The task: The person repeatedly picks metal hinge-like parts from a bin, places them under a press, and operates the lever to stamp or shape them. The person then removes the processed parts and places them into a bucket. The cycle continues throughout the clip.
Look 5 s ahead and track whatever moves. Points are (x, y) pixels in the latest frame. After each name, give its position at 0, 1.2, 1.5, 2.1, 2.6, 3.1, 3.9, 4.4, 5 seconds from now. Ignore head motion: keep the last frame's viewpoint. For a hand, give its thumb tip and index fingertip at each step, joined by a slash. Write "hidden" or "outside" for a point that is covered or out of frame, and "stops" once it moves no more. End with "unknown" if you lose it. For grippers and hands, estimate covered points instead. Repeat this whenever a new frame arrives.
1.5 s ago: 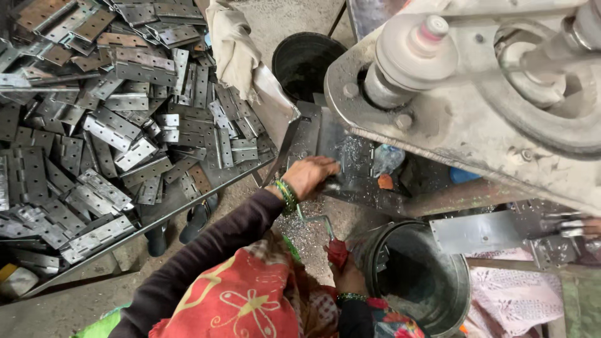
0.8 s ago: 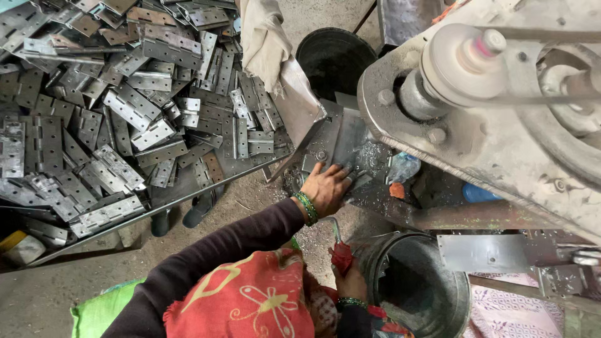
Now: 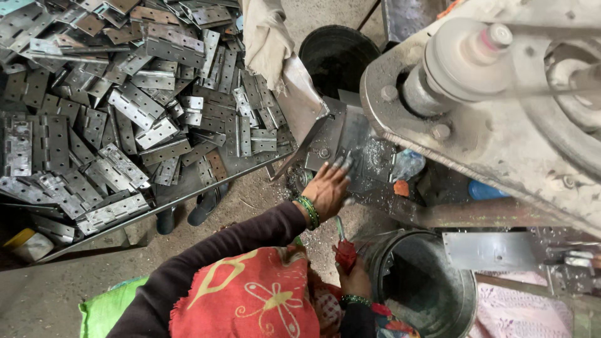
crank lever with red cloth-wrapped grip: (345, 250) (347, 250) (357, 248) (355, 248) (348, 252) (346, 250) stops
steel hinge: (347, 165) (346, 158) (346, 159) (345, 155) (348, 149) (351, 139) (352, 132) hidden hidden
left hand: (349, 200)/(348, 174) (340, 179)/(341, 164) (337, 181)/(341, 159) (339, 179)/(342, 159) (342, 170)/(343, 157) (338, 162)/(345, 145) (342, 160)/(348, 149) (338, 179)/(342, 160) (237, 160)/(242, 135)
right hand: (336, 264)/(354, 254) (339, 265)/(361, 253) (348, 264)/(369, 252) (347, 264)/(365, 249) (341, 266)/(361, 258) (340, 266)/(362, 254) (341, 265)/(360, 253) (337, 262)/(353, 255) (338, 266)/(355, 260)

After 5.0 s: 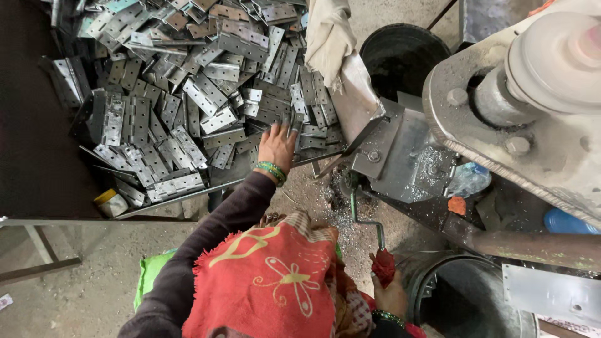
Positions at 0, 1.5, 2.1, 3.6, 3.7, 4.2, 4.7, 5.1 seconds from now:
crank lever with red cloth-wrapped grip: (382, 259) (383, 260) (383, 259) (384, 260) (384, 260) (388, 260) (401, 256) (392, 260)
steel hinge: (293, 130) (295, 137) (296, 133) (393, 170) (393, 169) (399, 158) stops
left hand: (286, 153)/(293, 130) (289, 150)/(295, 143) (287, 147)/(299, 145) (390, 208)/(391, 189) (386, 194)/(391, 174) (389, 184)/(390, 171) (383, 185)/(385, 181) (386, 184)/(387, 176)
right hand: (374, 275)/(393, 272) (373, 275)/(391, 270) (373, 275)/(392, 270) (373, 275)/(391, 272) (373, 274)/(392, 271) (378, 271)/(404, 267) (389, 276)/(416, 270) (381, 275)/(407, 264)

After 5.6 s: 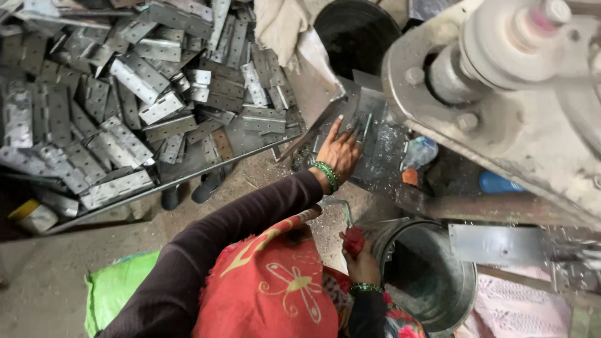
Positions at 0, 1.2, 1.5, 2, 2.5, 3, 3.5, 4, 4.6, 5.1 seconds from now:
steel hinge: (363, 131) (365, 120) (364, 114) (367, 111) (347, 151) (368, 135) (356, 144) (357, 140) (356, 141) (362, 131)
left hand: (355, 154)/(356, 146) (353, 144)/(355, 132) (360, 130)/(364, 119) (356, 130)/(363, 116) (338, 173)/(349, 164) (367, 163)/(368, 143) (356, 167)/(353, 147) (352, 165)/(352, 154) (346, 166)/(348, 156) (348, 164)/(361, 149)
right hand: (342, 251)/(364, 240) (339, 246)/(360, 244) (357, 252)/(377, 244) (346, 252)/(364, 239) (342, 248)/(364, 237) (338, 245)/(357, 237) (351, 252)/(374, 239) (341, 243)/(361, 232) (340, 246)/(361, 240) (342, 248)/(364, 239)

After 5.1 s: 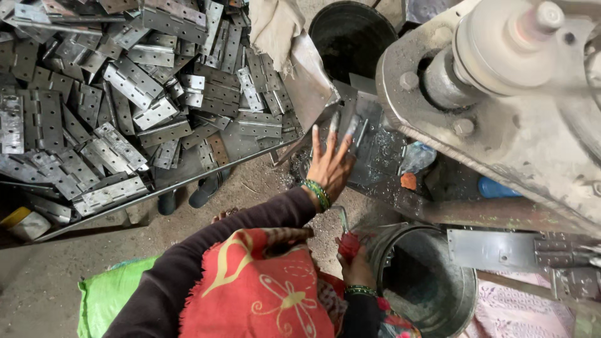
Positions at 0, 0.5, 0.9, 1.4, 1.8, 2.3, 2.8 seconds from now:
crank lever with red cloth-wrapped grip: (348, 241) (363, 237) (356, 241) (348, 242) (347, 241) (359, 238) (361, 238)
left hand: (345, 169)/(357, 154) (350, 165)/(354, 151) (346, 153)/(353, 139) (342, 158)/(350, 145) (342, 160)/(349, 146) (341, 160)/(350, 148) (340, 160)/(350, 143)
right hand: (339, 253)/(362, 244) (352, 253)/(378, 246) (346, 255)/(368, 241) (339, 253)/(359, 242) (342, 256)/(371, 239) (352, 259)/(375, 245) (353, 258)/(375, 245)

